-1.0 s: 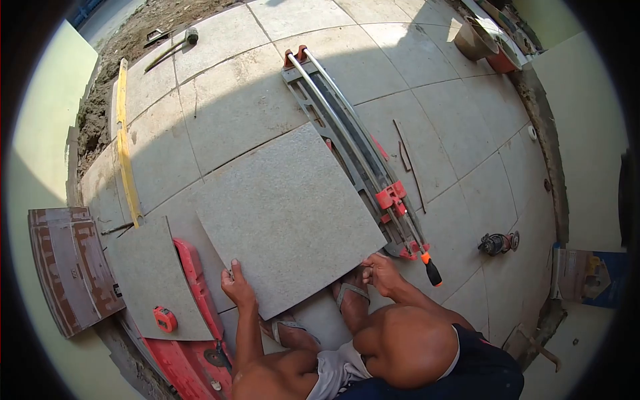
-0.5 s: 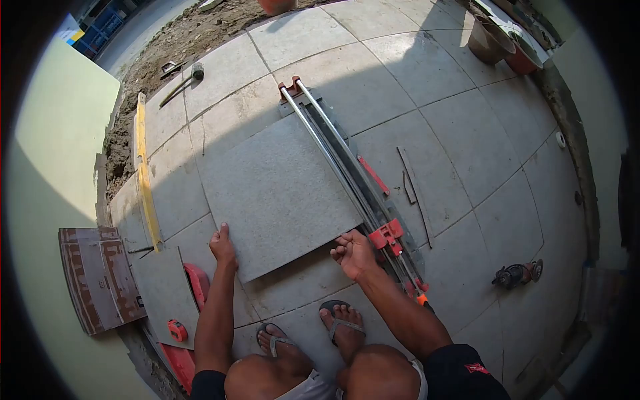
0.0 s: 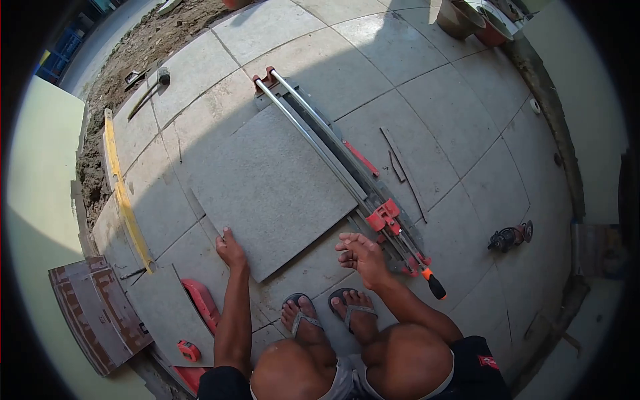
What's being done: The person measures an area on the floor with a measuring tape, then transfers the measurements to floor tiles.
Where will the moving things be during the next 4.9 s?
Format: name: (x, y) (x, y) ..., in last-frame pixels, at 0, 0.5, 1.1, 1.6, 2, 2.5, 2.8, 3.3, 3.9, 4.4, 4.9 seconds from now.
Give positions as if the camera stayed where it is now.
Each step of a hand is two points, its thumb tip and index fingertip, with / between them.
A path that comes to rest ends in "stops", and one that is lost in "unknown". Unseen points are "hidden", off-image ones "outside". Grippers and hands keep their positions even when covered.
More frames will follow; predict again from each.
large gray square floor tile: (270, 190) (276, 185) (287, 178) (286, 179) (279, 175) (275, 176) (275, 178) (274, 178) (275, 175) (286, 175) (285, 176)
left hand: (225, 227)/(232, 232) (232, 222)/(235, 233) (232, 217)/(235, 232) (236, 216)/(237, 228) (236, 219)/(236, 228) stops
right hand: (348, 241)/(342, 237) (375, 184)/(371, 184) (379, 192)/(377, 177) (379, 192)/(377, 177) (380, 192)/(375, 174) (379, 192)/(373, 184) (380, 194)/(375, 187) (379, 193)/(375, 186) (379, 192)/(375, 185) stops

